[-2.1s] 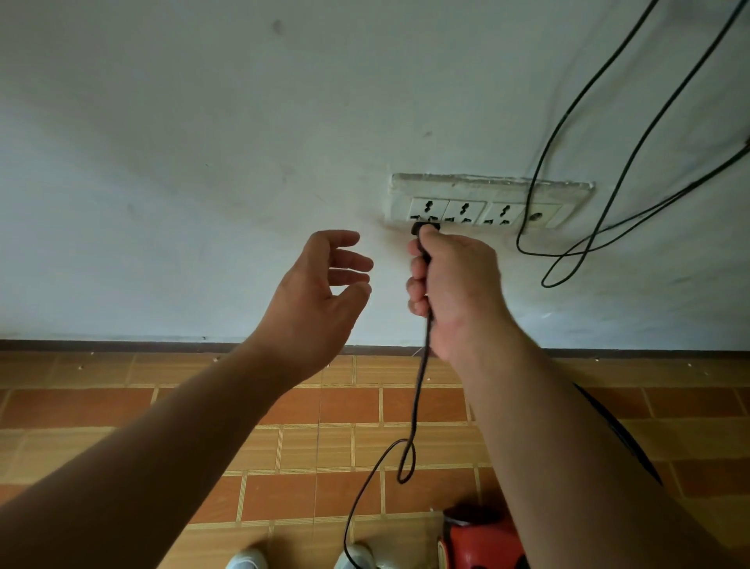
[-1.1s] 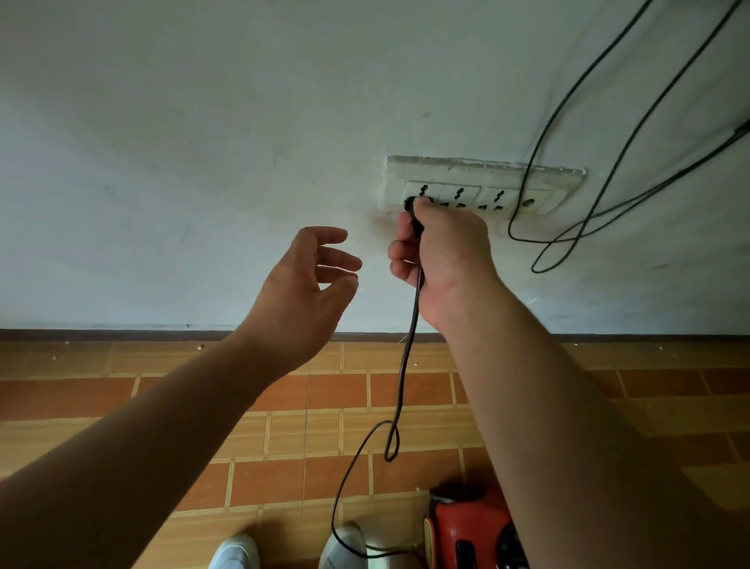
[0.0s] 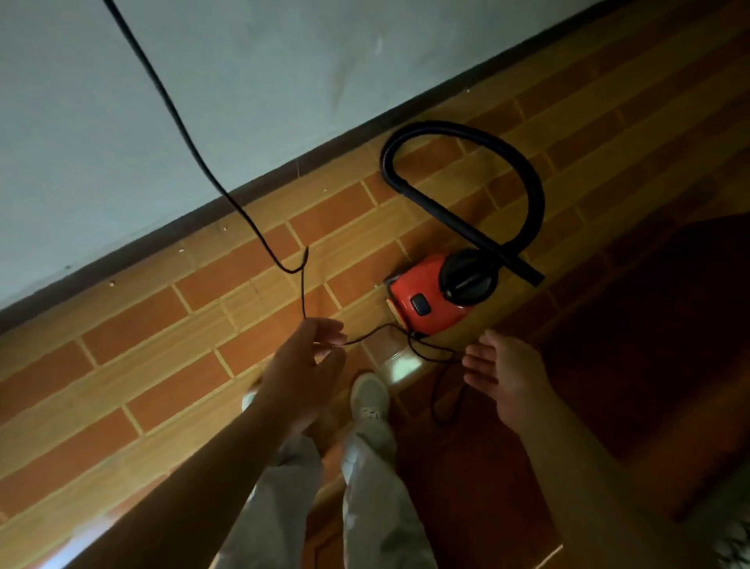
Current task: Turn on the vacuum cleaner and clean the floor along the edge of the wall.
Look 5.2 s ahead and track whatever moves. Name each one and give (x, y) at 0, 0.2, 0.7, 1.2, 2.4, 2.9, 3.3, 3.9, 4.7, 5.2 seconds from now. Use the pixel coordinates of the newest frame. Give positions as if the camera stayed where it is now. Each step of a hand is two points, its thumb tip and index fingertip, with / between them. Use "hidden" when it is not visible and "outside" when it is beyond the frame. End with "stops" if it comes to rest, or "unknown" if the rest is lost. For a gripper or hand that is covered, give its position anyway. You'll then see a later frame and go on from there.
black vacuum wand with hose: (469, 232) (469, 232) (469, 232) (469, 232) (469, 232) (469, 232) (468, 224) (556, 176) outside hidden
left hand: (339, 351)/(343, 330) (369, 343)/(375, 326) (429, 324)/(437, 315) (421, 329)/(422, 300) (429, 296)/(437, 267) (438, 290)/(434, 264) (459, 268)/(454, 248) (611, 182)/(607, 134) unknown
right hand: (486, 335)/(476, 340) (497, 350)/(490, 352) (515, 353)/(509, 352) (477, 344)/(474, 339) (469, 293)/(470, 296) (528, 266)/(536, 280) (526, 252)/(530, 256) outside/(732, 178) unknown

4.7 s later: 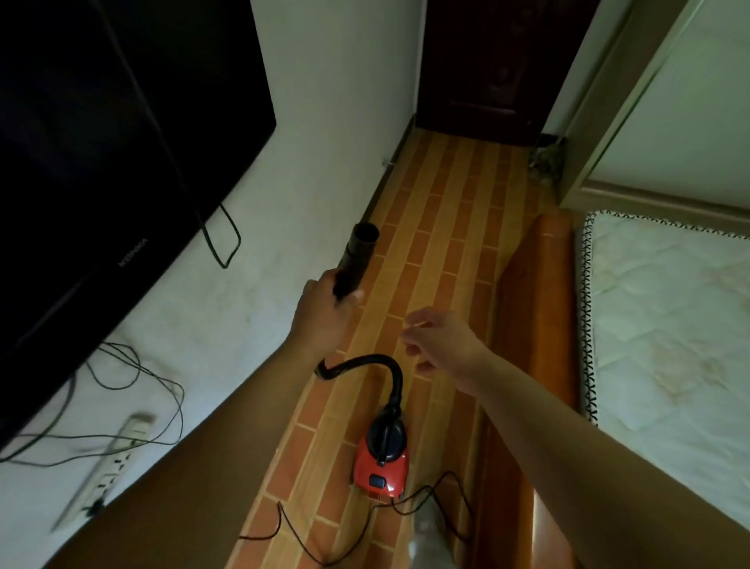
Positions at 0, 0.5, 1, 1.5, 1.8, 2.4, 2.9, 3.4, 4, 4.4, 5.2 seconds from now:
black vacuum wand with hose: (349, 272) (345, 243) (306, 193) (234, 269) (225, 321) (157, 503) outside outside outside outside (286, 552)
left hand: (361, 288)/(350, 275) (378, 243)/(371, 217) (354, 189)/(339, 151) (285, 242)/(250, 241) (216, 318)/(194, 314) (162, 496)/(176, 486) outside/(201, 566) outside (240, 552)/(247, 551) (254, 546)/(266, 539) (310, 495)/(313, 494)
right hand: (402, 332)/(405, 327) (346, 265)/(342, 252) (353, 236)/(347, 211) (335, 290)/(337, 263) (354, 322)/(349, 307) (301, 453)/(296, 438) (281, 526)/(291, 498) (300, 528)/(306, 498) (297, 525)/(299, 498) (300, 516)/(300, 494) (332, 473)/(324, 463)

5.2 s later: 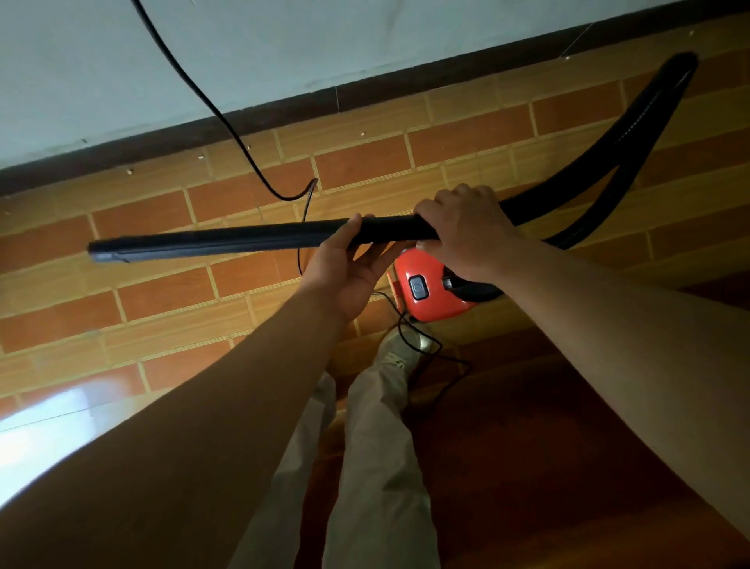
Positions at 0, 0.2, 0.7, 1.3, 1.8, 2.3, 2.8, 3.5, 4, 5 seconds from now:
black vacuum wand with hose: (281, 236) (301, 220) (335, 246) (324, 245) (319, 248) (322, 250) (322, 247) (324, 246) (324, 243) (267, 239)
left hand: (370, 224)/(375, 227) (392, 214)/(396, 218) (381, 236)/(385, 240) (376, 236)/(382, 240) (368, 240)/(373, 245) (368, 244)/(374, 249) (367, 241)/(372, 246) (368, 240)/(372, 245) (368, 238)/(373, 243) (330, 234)/(337, 239)
right hand: (417, 237)/(420, 214) (438, 236)/(446, 213) (445, 260)/(448, 231) (438, 312)/(438, 277) (427, 283)/(443, 273) (422, 287)/(445, 268) (425, 285)/(447, 268) (425, 284)/(448, 274) (424, 286)/(447, 280) (353, 264)/(367, 233)

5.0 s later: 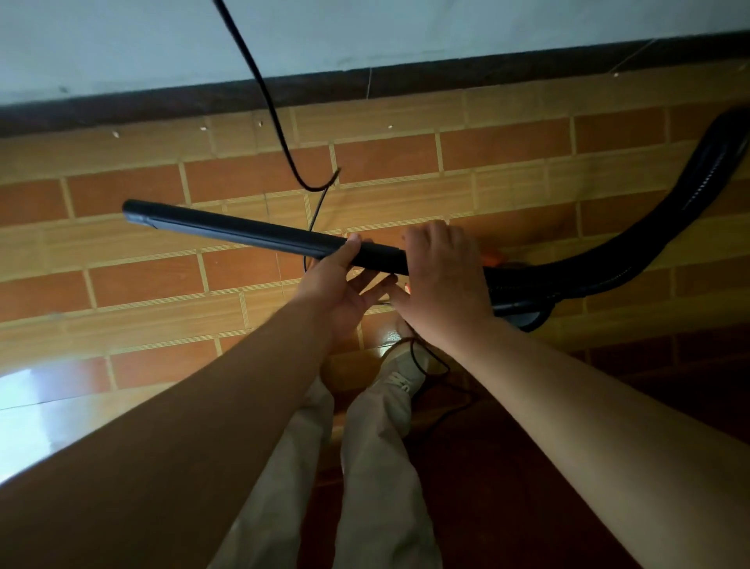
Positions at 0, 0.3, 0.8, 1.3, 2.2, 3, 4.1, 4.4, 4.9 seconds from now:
black vacuum wand with hose: (287, 239) (251, 249) (184, 250) outside outside outside outside outside outside
left hand: (364, 241)/(366, 246) (331, 255)/(335, 256) (266, 252)/(274, 254) (82, 284)/(116, 287) outside outside outside outside outside
right hand: (389, 281)/(409, 245) (350, 287)/(371, 275) (294, 294)/(320, 278) (129, 335)/(167, 301) outside outside outside outside outside

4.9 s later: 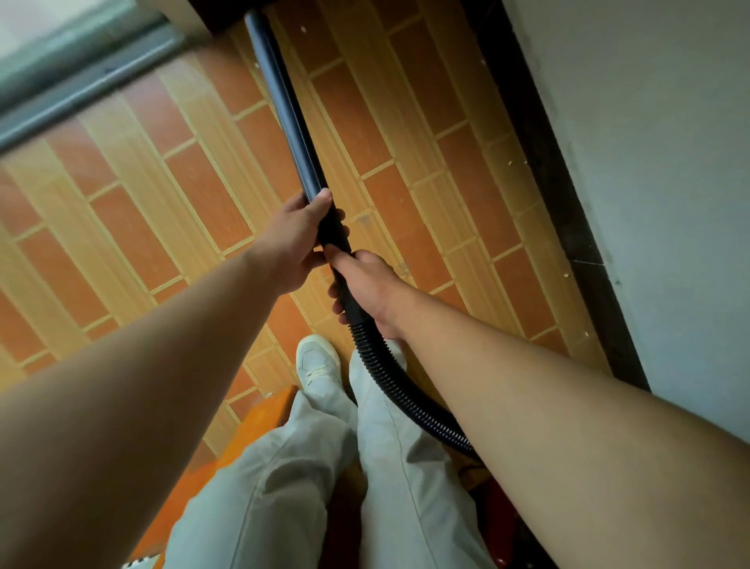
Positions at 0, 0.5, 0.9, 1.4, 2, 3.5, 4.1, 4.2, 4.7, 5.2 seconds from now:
black vacuum wand with hose: (301, 150) (246, 96) (244, 105) (232, 112) (241, 123) (227, 111) (246, 99) (253, 89) (266, 94) (263, 83)
left hand: (329, 193)/(335, 201) (277, 139)/(289, 147) (263, 136)/(273, 144) (247, 135)/(257, 144) (258, 147)/(268, 156) (247, 129)/(252, 143) (263, 120)/(271, 131) (270, 112)/(277, 123) (281, 118)/(288, 129) (285, 111)/(257, 95)
right hand: (327, 248)/(328, 270) (280, 179)/(294, 198) (262, 164)/(273, 187) (248, 161)/(264, 185) (255, 161)/(266, 197) (246, 148)/(262, 182) (265, 137)/(276, 171) (270, 130)/(279, 163) (279, 136)/(290, 167) (280, 119)/(297, 147)

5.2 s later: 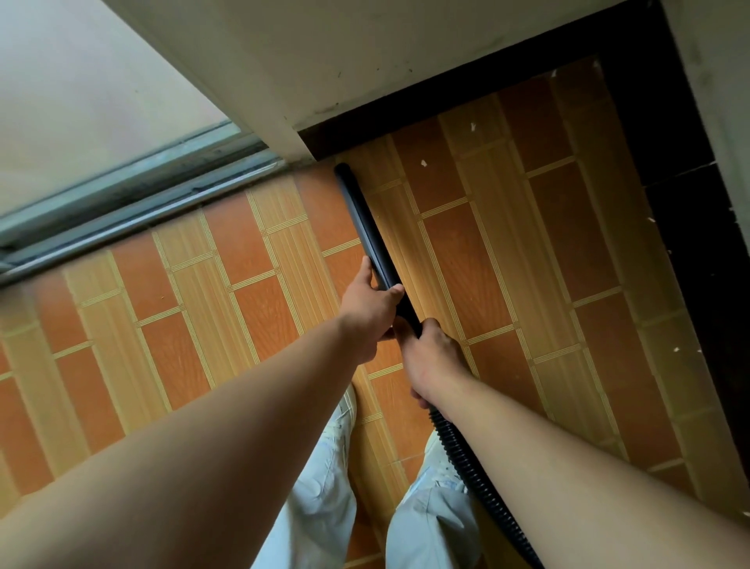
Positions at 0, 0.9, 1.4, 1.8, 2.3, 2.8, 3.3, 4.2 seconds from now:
black vacuum wand with hose: (377, 252) (424, 235) (435, 228) (438, 227) (424, 231) (390, 248) (434, 266) (459, 221)
left hand: (400, 289)/(363, 255) (443, 274)/(406, 238) (450, 261)/(416, 226) (455, 261)/(421, 226) (442, 269)/(407, 235) (411, 279)/(373, 247) (454, 306)/(416, 268) (475, 259)/(439, 223)
right hand: (396, 311)/(409, 339) (442, 294)/(447, 327) (450, 286)/(451, 317) (451, 288)/(453, 319) (440, 295)/(444, 325) (414, 301)/(424, 330) (458, 332)/(457, 355) (477, 281)/(477, 314)

